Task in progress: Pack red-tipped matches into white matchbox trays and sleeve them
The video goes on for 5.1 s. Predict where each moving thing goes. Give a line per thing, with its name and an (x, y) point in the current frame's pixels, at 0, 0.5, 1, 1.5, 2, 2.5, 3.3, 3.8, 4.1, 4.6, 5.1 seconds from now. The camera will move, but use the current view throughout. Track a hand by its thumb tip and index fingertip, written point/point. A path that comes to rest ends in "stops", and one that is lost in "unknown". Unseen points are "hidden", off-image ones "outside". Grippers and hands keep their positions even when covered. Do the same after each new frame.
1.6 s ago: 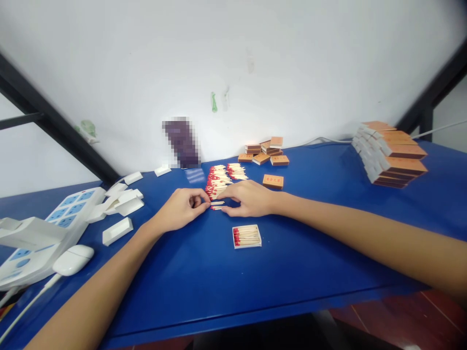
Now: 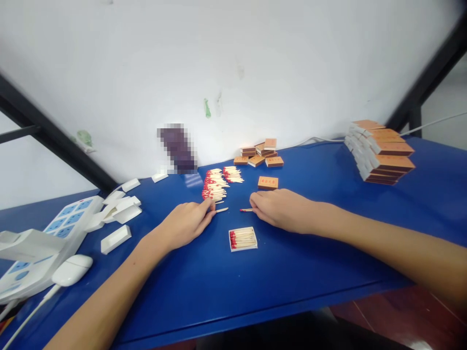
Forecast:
white matchbox tray with matches: (243, 239) (243, 239) (243, 239) (243, 239) (242, 238) (243, 236) (240, 232) stops
few red-tipped matches: (247, 210) (240, 218) (240, 234) hidden hidden hidden hidden hidden hidden hidden hidden
few red-tipped matches: (221, 210) (222, 212) (222, 212) (241, 230) hidden hidden hidden hidden hidden hidden hidden
single red-tipped match: hidden hidden hidden hidden (250, 279) (247, 278) (241, 276) (248, 210) (238, 216) (237, 225) hidden
left hand: (214, 213)/(211, 215) (215, 214)/(212, 216) (215, 214)/(212, 217) (233, 231)/(230, 235) (232, 241)/(229, 240) (238, 239)/(238, 233) (234, 225)/(236, 228) (237, 238)/(236, 221) (236, 241)/(230, 231) (239, 242)/(228, 229) (238, 240)/(234, 231)
right hand: (255, 209)/(260, 212) (250, 216)/(257, 218) (249, 236)/(256, 239) (253, 209)/(263, 219) (249, 231)/(245, 230) (252, 304)/(257, 293) (246, 271)/(256, 272) (250, 208)/(248, 210) (245, 220)/(238, 217) (244, 230)/(236, 230) (244, 226)/(240, 227)

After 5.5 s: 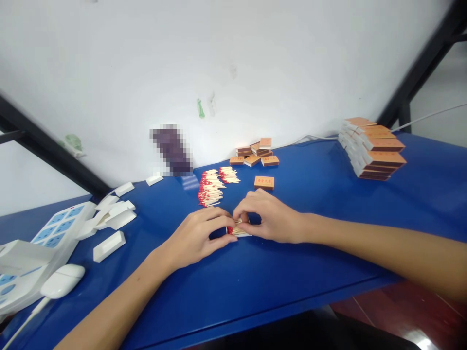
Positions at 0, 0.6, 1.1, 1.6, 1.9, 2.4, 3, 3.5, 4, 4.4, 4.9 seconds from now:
white matchbox tray with matches: (238, 229) (240, 230) (240, 226) (235, 218) (232, 218) (232, 221) hidden hidden hidden hidden hidden
orange matchbox sleeve: (264, 183) (264, 183) (263, 185) (261, 202) (253, 214) (250, 214) (241, 223) (261, 178) (396, 145) (388, 149) (393, 155)
left hand: (235, 239)/(237, 231) (237, 241)/(239, 225) (235, 237)/(240, 225) (230, 227)/(235, 220) (230, 226)/(234, 216) (234, 230)/(239, 214) (234, 235)/(245, 218) (192, 200)/(200, 192) (162, 191)/(158, 181) (162, 191)/(157, 185) (169, 192)/(166, 194)
right hand: (239, 227)/(239, 226) (241, 223)/(236, 219) (254, 190)/(254, 191) (259, 208)/(261, 196) (252, 227)/(253, 212) (250, 230)/(245, 213) (245, 240)/(241, 221) (260, 201)/(252, 182) (398, 149)/(394, 137) (379, 162)/(387, 145) (299, 166)/(291, 158)

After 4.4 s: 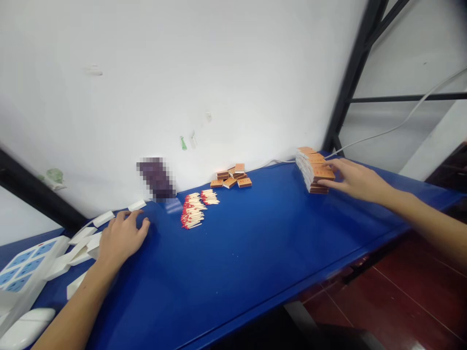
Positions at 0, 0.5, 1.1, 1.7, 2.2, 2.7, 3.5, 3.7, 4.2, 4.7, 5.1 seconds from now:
left hand: (147, 218)/(142, 213) (155, 219)/(151, 221) (237, 271)/(240, 252) (122, 220)/(111, 216) (140, 211)/(131, 210) unknown
right hand: (319, 182)/(324, 170) (264, 188)/(259, 182) (239, 212)/(235, 204) (228, 218)/(221, 217) (227, 217)/(222, 217) (229, 215)/(224, 214) (221, 212)/(211, 205) (214, 204)/(204, 194) (209, 207)/(200, 194) (210, 207)/(200, 195) (206, 206)/(202, 201)

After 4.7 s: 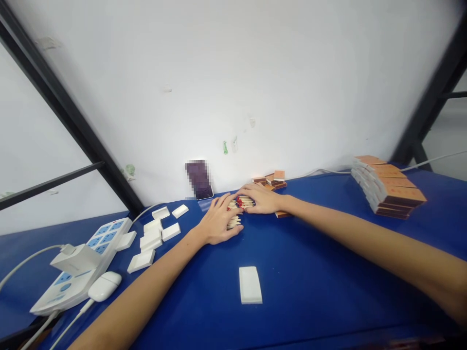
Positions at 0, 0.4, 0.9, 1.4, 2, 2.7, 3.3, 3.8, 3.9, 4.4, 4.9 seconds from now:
left hand: (242, 228)/(245, 211) (226, 214)/(230, 210) (220, 226)/(222, 228) (222, 232)/(225, 233) (219, 228)/(222, 230) (220, 232)/(223, 235) (216, 233)/(220, 236) (218, 236)/(220, 239) (219, 236)/(221, 237) (220, 236)/(224, 236) (221, 236)/(225, 238)
right hand: (246, 211)/(237, 198) (244, 209)/(239, 203) (243, 235)/(238, 236) (242, 234)/(237, 234) (242, 234)/(235, 230) (241, 235)/(236, 235) (243, 237)/(240, 238) (242, 237)/(243, 240) (241, 238)/(242, 240) (240, 236)/(234, 234) (242, 236)/(235, 235)

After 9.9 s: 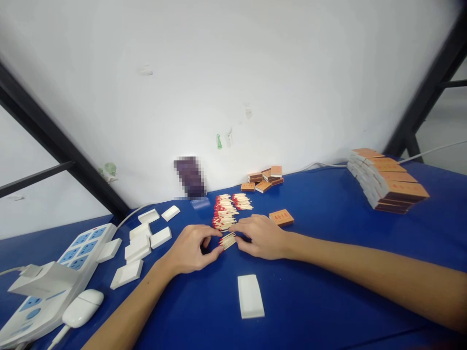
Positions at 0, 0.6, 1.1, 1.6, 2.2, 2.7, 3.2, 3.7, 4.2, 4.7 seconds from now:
white matchbox tray: (250, 296) (250, 296) (233, 275) (231, 270) stops
small bunch of red-tipped matches: (228, 241) (228, 239) (228, 237) (225, 235) (232, 242) (231, 240) (232, 241) (230, 242) (229, 250) (229, 268)
left hand: (219, 247)/(222, 240) (221, 244)/(224, 243) (222, 241)/(224, 240) (221, 239)/(224, 238) (225, 245)/(226, 246) (225, 243)/(226, 245) (224, 243)/(224, 244) (226, 244)/(224, 243) (223, 252)/(221, 254) (224, 277)/(225, 274)
right hand: (237, 240)/(229, 234) (253, 275)/(229, 268) (243, 284)/(231, 279) (240, 263)/(224, 253) (238, 236)/(235, 240) (232, 271)/(226, 270) (239, 240)/(233, 236) (236, 243)/(241, 245) (235, 253)/(239, 255) (238, 272)/(245, 274)

